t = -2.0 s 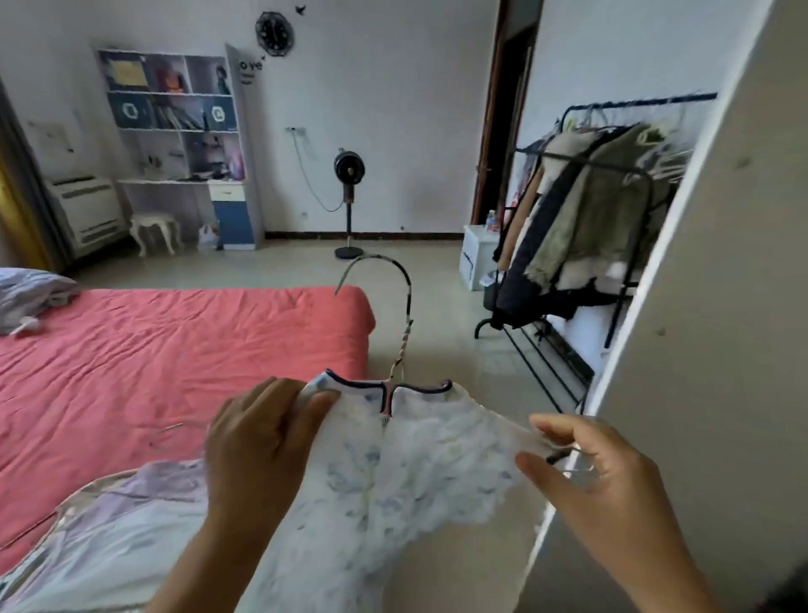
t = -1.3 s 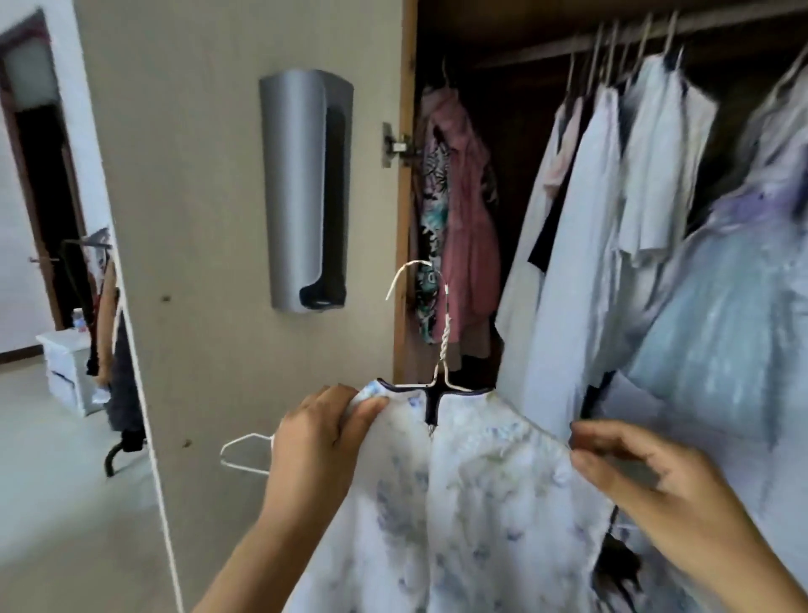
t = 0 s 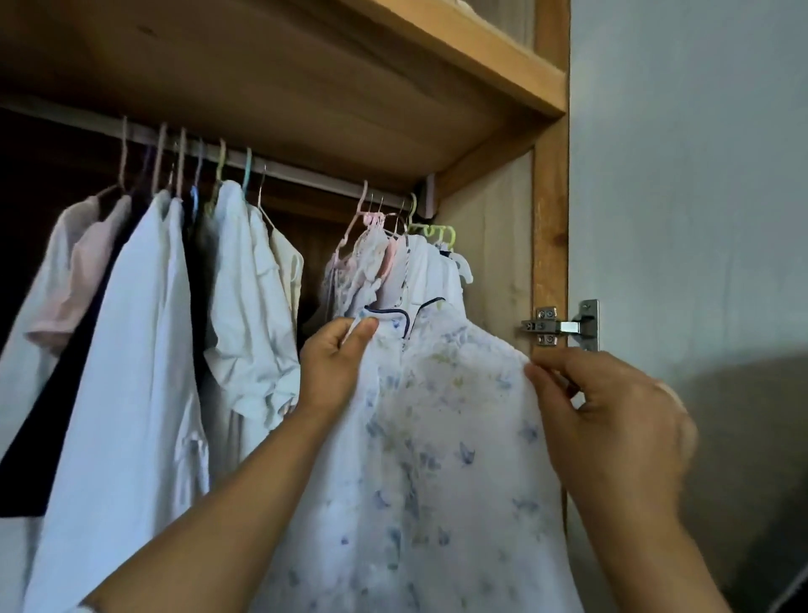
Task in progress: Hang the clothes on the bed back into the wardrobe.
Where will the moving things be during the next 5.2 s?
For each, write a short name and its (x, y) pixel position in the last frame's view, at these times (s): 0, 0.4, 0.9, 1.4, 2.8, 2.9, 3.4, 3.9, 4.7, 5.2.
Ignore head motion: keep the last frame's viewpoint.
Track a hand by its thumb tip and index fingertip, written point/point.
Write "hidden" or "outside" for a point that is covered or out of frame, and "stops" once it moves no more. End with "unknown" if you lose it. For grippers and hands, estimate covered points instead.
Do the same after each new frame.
white floral dress on wire hanger: (423, 468) (393, 399) (345, 362) (348, 331) (307, 334) (320, 351) (377, 365) (361, 362) (337, 401) (305, 558)
left hand: (373, 317)/(349, 348) (349, 299)/(286, 263) (304, 300)/(263, 264) (331, 258)/(311, 227) (270, 331)/(280, 306) (246, 339)/(262, 310) (232, 370)/(249, 362) (234, 379)/(256, 374) (239, 469)/(256, 453) outside
right hand: (537, 367)/(534, 364) (491, 307)/(483, 302) (413, 249)/(409, 246) (398, 213)/(402, 213) (250, 415)/(272, 354) (259, 463)/(271, 396) (351, 442)/(365, 406) (336, 448)/(316, 392) (302, 468)/(307, 442) outside

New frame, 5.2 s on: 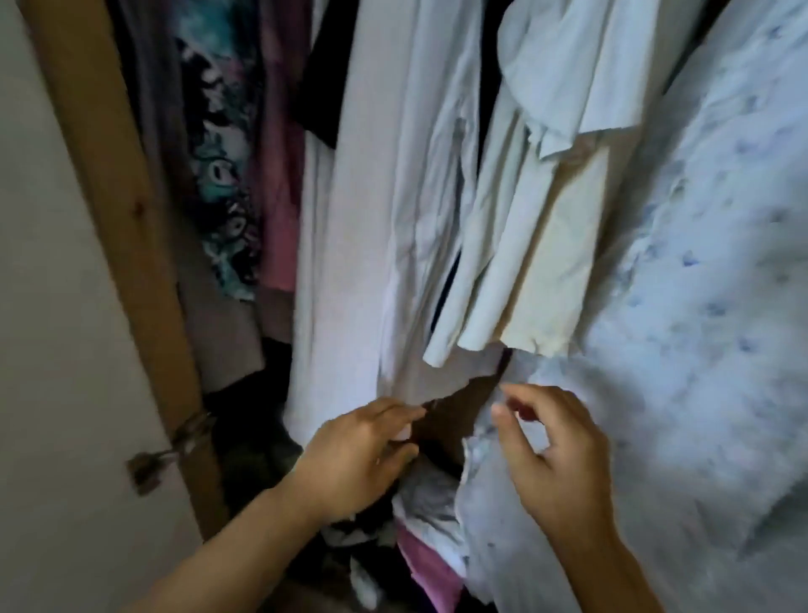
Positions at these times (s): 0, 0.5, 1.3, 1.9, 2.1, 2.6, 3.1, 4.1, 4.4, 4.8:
left hand: (417, 449)/(429, 411) outside unknown
right hand: (499, 402)/(496, 387) outside unknown

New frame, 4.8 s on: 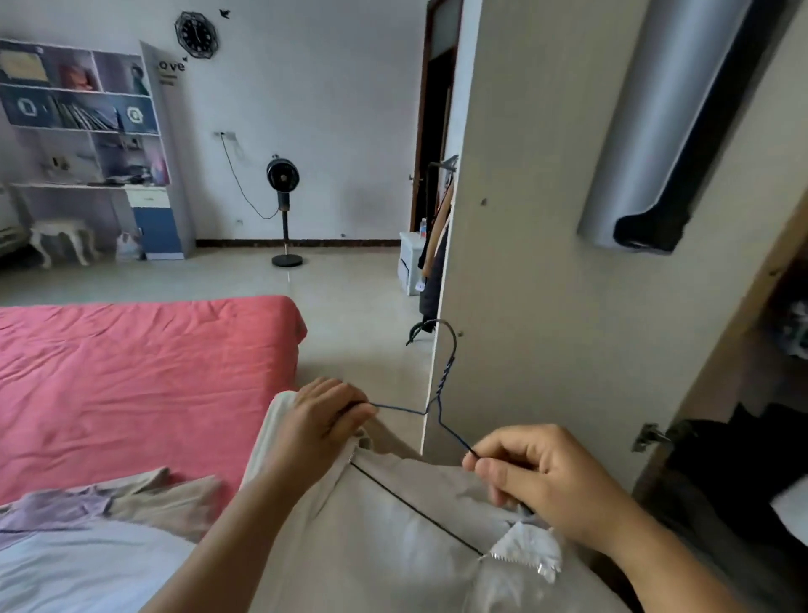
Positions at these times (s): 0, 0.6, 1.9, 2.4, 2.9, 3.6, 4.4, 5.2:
beige hooded jacket on dark hanger: (398, 537) outside (778, 408) outside outside outside outside outside
left hand: (369, 400)/(364, 414) (693, 554)/(716, 503) (767, 266)/(781, 258) outside outside outside outside outside
right hand: (475, 467)/(466, 473) outside outside outside outside outside outside outside

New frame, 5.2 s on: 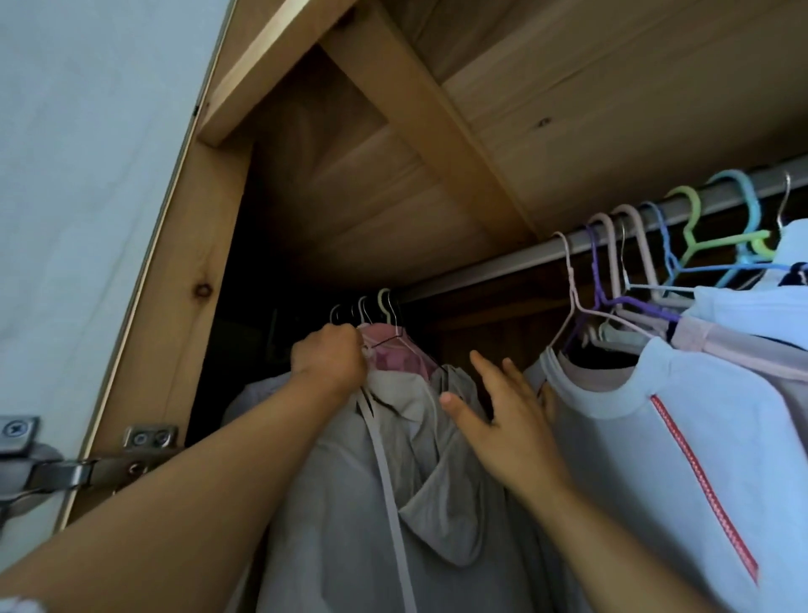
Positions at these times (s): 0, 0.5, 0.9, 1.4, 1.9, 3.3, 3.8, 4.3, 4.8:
beige hooded jacket on dark hanger: (385, 499) (378, 543) outside outside stops
left hand: (359, 351)/(353, 346) (328, 424)/(330, 375) outside/(252, 557) unknown
right hand: (445, 390)/(471, 342) (329, 512)/(334, 480) outside/(245, 611) outside unknown

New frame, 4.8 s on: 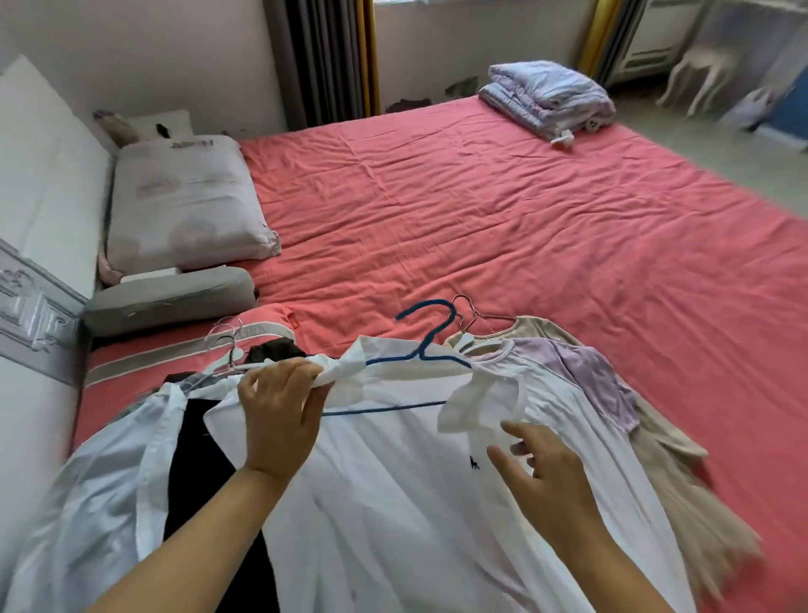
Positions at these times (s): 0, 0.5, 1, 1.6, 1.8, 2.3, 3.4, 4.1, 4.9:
white shirt on blue hanger: (398, 493) (503, 533) hidden hidden hidden hidden hidden hidden hidden
left hand: (325, 373)/(321, 372) (397, 301)/(418, 269) unknown
right hand: (486, 450)/(497, 422) outside unknown

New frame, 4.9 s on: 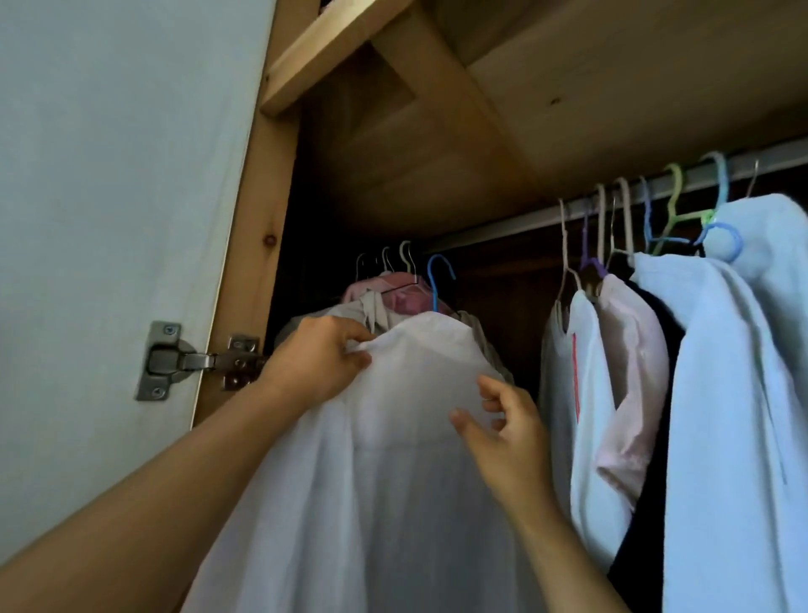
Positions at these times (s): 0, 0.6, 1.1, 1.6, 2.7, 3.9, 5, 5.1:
white shirt on blue hanger: (385, 474) (397, 388) (400, 400) (391, 402) (382, 430) hidden hidden hidden
left hand: (366, 351)/(377, 335) (373, 281)/(377, 272) (382, 299)/(388, 304) (365, 283)/(384, 275) (380, 373)/(363, 358) unknown
right hand: (451, 411)/(472, 376) (450, 374)/(465, 346) (450, 389)/(462, 360) (425, 396)/(460, 366) (369, 402)/(413, 362) unknown

